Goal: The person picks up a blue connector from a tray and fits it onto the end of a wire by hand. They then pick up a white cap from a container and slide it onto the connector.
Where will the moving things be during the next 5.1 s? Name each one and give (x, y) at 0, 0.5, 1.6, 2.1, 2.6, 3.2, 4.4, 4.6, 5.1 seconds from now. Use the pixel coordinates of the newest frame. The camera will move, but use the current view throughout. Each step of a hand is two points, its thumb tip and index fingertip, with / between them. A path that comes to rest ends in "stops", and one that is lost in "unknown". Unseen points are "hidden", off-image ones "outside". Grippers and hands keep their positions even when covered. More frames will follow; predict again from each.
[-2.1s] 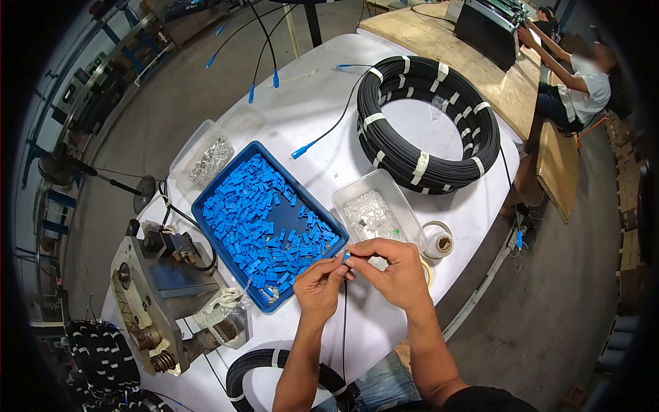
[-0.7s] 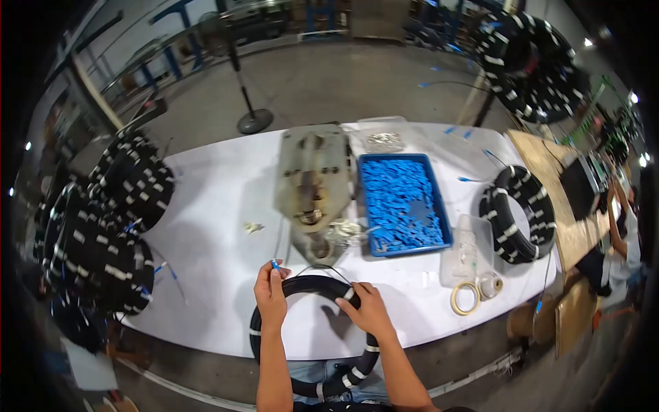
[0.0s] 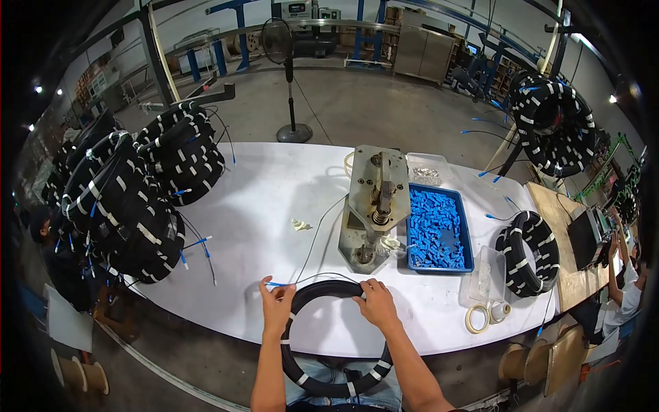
black cable coil with white tape bands: (336, 338) (326, 341) (336, 336) (334, 340) (340, 338) (362, 329) (355, 323) (356, 321) (357, 317)
left hand: (292, 286)/(275, 277) (249, 246)/(222, 232) (305, 273)/(308, 257) (353, 282)/(344, 262) (360, 315)/(358, 282) (367, 298)/(355, 265) (363, 278)/(354, 264) (364, 276)/(354, 262) (361, 271)/(346, 253)
right hand: (356, 299)/(363, 285) (324, 300)/(324, 284) (324, 299)/(332, 275) (363, 282)/(363, 274) (388, 300)/(389, 298) (388, 278)/(391, 275) (380, 279)/(386, 278) (380, 278)/(385, 277) (381, 276)/(379, 272)

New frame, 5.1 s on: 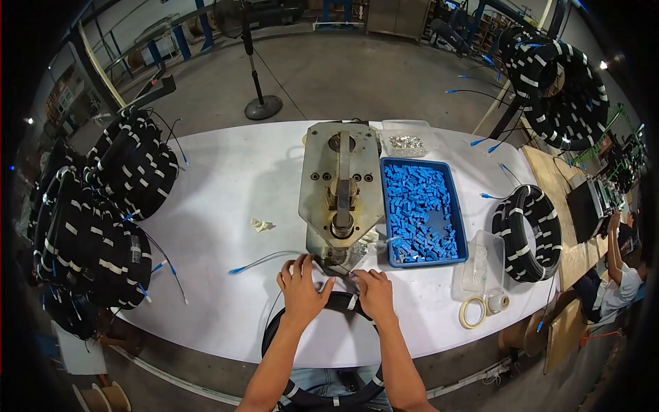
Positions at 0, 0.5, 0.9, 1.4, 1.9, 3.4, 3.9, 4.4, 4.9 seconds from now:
left hand: (332, 279)/(312, 259) (336, 285)/(333, 274) (323, 281)/(322, 277) (327, 282)/(326, 284) (327, 279)/(327, 285) (333, 278)/(329, 277) (324, 263)/(322, 264) (327, 264)/(324, 263) (321, 259)/(319, 259)
right hand: (358, 280)/(355, 274) (344, 283)/(340, 278) (335, 283)/(334, 280) (338, 282)/(337, 282) (339, 282)/(337, 280) (348, 273)/(348, 279) (353, 257)/(351, 266) (346, 259)/(345, 268) (347, 253)/(344, 264)

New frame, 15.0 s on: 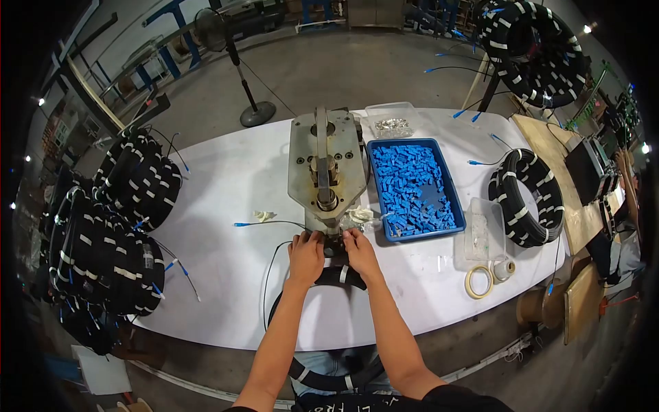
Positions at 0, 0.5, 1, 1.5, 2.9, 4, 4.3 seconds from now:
black cable coil with white tape bands: (327, 329) (328, 329) (328, 330) (328, 329) (328, 329) (340, 348) (352, 339)
left hand: (320, 241)/(319, 237) (321, 242)/(320, 240) (321, 243)/(319, 241) (320, 242)/(318, 241) (320, 242)/(317, 243) (353, 268)/(349, 264) (388, 264)/(386, 259)
right hand: (345, 232)/(343, 238) (345, 235)/(342, 241) (344, 234)/(343, 242) (344, 234)/(342, 241) (344, 234)/(343, 241) (377, 258)/(375, 260) (412, 254)/(405, 258)

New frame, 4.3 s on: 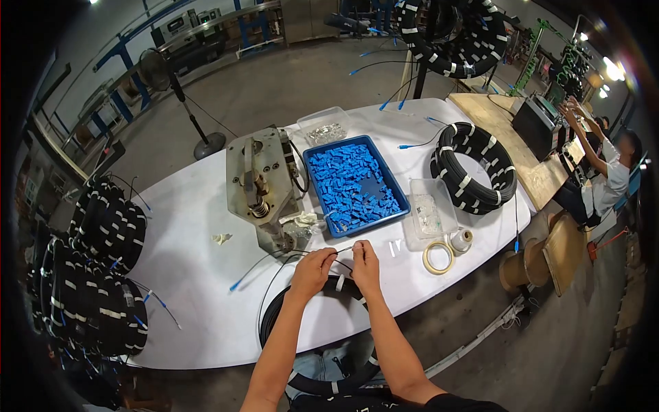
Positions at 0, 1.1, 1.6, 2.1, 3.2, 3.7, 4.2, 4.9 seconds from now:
black cable coil with white tape bands: (319, 335) (324, 299) (323, 293) (322, 288) (326, 285) (333, 275) stops
left hand: (334, 257)/(333, 253) (350, 233)/(350, 231) (352, 235)/(351, 233) (351, 232)/(349, 234) (347, 230)/(347, 228) (348, 231)/(347, 233) (346, 230)/(345, 231) (346, 226)/(346, 224)
right hand: (357, 244)/(353, 250) (365, 226)/(358, 241) (368, 226)/(360, 241) (367, 228)/(359, 242) (359, 220)/(359, 220) (360, 218)/(361, 219) (362, 215)/(361, 214) (354, 214)/(358, 212)

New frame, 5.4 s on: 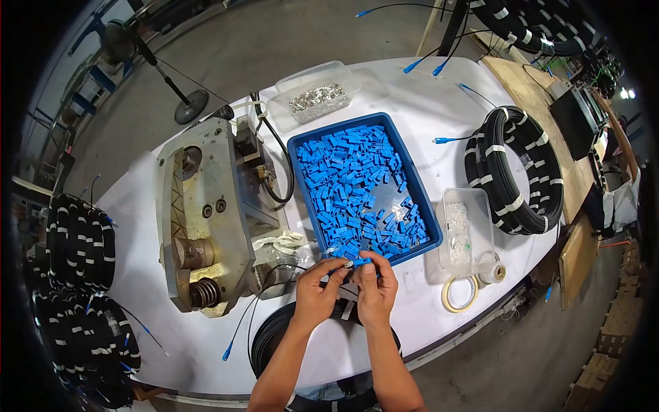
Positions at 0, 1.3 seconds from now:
blue connector housing: (360, 262) (348, 278)
right hand: (365, 264)/(359, 254) (336, 281)/(353, 274)

